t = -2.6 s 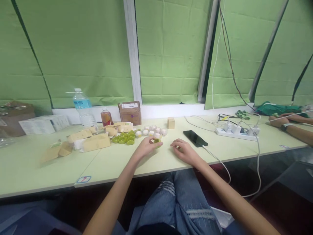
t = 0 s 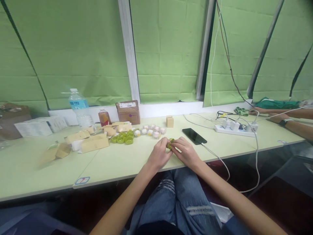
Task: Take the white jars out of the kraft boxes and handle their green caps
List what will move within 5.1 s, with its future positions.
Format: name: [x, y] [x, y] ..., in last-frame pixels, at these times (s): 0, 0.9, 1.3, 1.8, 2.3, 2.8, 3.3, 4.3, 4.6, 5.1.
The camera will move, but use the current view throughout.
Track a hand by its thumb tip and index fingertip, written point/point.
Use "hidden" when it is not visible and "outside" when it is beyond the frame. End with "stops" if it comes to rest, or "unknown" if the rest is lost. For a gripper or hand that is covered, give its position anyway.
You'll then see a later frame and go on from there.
green plastic cap: [170, 144] [172, 145] [173, 145] [174, 146] [174, 146] [174, 144] [177, 145] [178, 138] [182, 138] [179, 140]
left hand: [171, 150]/[170, 147] [175, 150]/[173, 145] [175, 151]/[172, 147] [176, 152]/[173, 146] [176, 152]/[173, 146] [175, 149]/[174, 140] [173, 148]/[175, 152] [167, 143]/[167, 148] [145, 136]/[145, 137] [161, 135]/[159, 132]
right hand: [171, 146]/[168, 149] [175, 143]/[172, 143] [172, 147]/[171, 141] [174, 146]/[171, 142] [175, 145]/[172, 143] [175, 142]/[173, 140] [180, 146]/[173, 145] [171, 143]/[175, 139] [177, 142]/[179, 136] [173, 145]/[175, 138]

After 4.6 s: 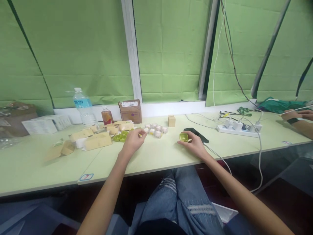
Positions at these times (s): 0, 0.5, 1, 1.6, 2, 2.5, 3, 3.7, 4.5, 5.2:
green plastic cap: [184, 137] [181, 139] [181, 139] [180, 139] [180, 140] [176, 141] hidden hidden hidden hidden
small white jar: [158, 134] [160, 132] [150, 124] [148, 133] [153, 137] [158, 135] [174, 138] [175, 139] [176, 136] [178, 135]
left hand: [146, 134]/[147, 135] [163, 134]/[161, 131] [148, 123]/[151, 123] [145, 125]/[150, 125] [161, 136]/[156, 138] [163, 136]/[160, 131] [179, 143]/[176, 136] [180, 144]/[181, 136] [178, 140]/[176, 132] [176, 137]/[176, 131]
right hand: [179, 141]/[181, 135] [175, 144]/[177, 137] [175, 144]/[177, 136] [175, 144]/[178, 137] [175, 145]/[176, 137] [174, 149]/[172, 137] [171, 147]/[172, 137] [171, 146]/[173, 136] [174, 145]/[172, 130] [177, 139]/[175, 132]

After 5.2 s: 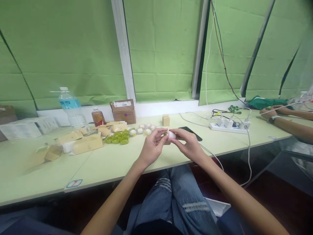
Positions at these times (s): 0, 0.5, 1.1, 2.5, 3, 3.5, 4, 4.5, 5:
green plastic cap: hidden hidden hidden [172, 134] [171, 134] [155, 133] [148, 136] [155, 140] [156, 139]
small white jar: [171, 136] [171, 135] [170, 134] [168, 136] [169, 138] [151, 146] stops
left hand: [169, 137]/[170, 131] [168, 138]/[170, 132] [166, 137]/[168, 131] [173, 138]/[170, 129] [174, 141]/[169, 132] [161, 138]/[157, 131] [154, 141]/[146, 132] [159, 145]/[155, 138] [161, 144]/[155, 138]
right hand: [171, 139]/[168, 132] [171, 138]/[168, 131] [172, 138]/[165, 129] [170, 141]/[168, 127] [171, 141]/[167, 131] [166, 143]/[165, 127] [149, 152]/[151, 128] [152, 150]/[157, 127] [152, 150]/[158, 127]

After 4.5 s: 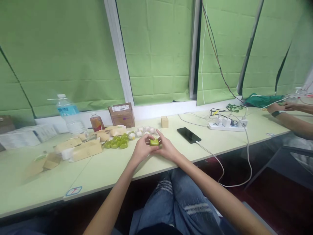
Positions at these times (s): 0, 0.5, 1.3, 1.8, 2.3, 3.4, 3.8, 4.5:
green plastic cap: [154, 142] [156, 142] [156, 146] [155, 147] [152, 149] [162, 144] stops
small kraft box: [87, 150] [87, 150] [87, 150] [87, 150] [89, 149] [134, 140] [165, 135] [175, 143]
left hand: [159, 148]/[154, 141] [160, 146]/[154, 140] [156, 142]/[156, 144] [155, 142]/[155, 146] [102, 139]/[99, 136] unknown
right hand: [151, 153]/[156, 129] [151, 152]/[156, 129] [153, 150]/[151, 146] [153, 151]/[151, 148] [154, 155]/[151, 141] [167, 147]/[163, 137] [172, 153]/[171, 125] [181, 134]/[167, 134]

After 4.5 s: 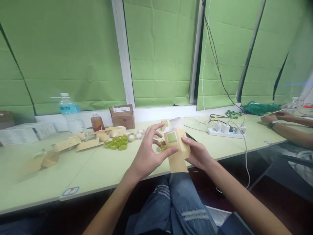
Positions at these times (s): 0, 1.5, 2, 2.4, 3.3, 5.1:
green plastic cap: [164, 147] [164, 147] [164, 147] hidden hidden [155, 139]
small kraft box: [177, 146] [178, 151] [176, 153] [173, 158] [160, 148] [151, 150]
left hand: [177, 148]/[167, 126] [177, 148]/[170, 126] [176, 150]/[175, 131] [175, 148]/[177, 138] [162, 149]/[160, 137] [154, 158]/[151, 153]
right hand: [181, 138]/[168, 137] [180, 146]/[182, 131] [185, 142]/[176, 135] [182, 150]/[172, 140] [158, 147]/[154, 142] [151, 146]/[150, 139]

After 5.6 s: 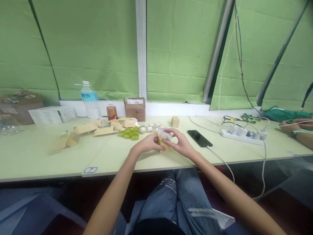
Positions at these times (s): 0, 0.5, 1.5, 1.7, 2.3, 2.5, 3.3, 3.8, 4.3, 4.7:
small kraft box: [164, 143] [172, 147] [173, 149] [173, 147] [175, 140] [180, 131] [175, 122] stops
green plastic cap: [134, 138] [134, 138] [134, 138] [134, 138] [134, 138] [134, 138] [134, 138] [134, 138] [136, 132] [144, 141]
right hand: [165, 142]/[164, 132] [177, 143]/[175, 137] [178, 143]/[174, 141] [176, 146]/[174, 145] [175, 139]/[178, 135] [181, 130]/[183, 127] [179, 132]/[177, 128] [175, 138]/[171, 136] [175, 138]/[170, 138] [184, 138]/[184, 134]

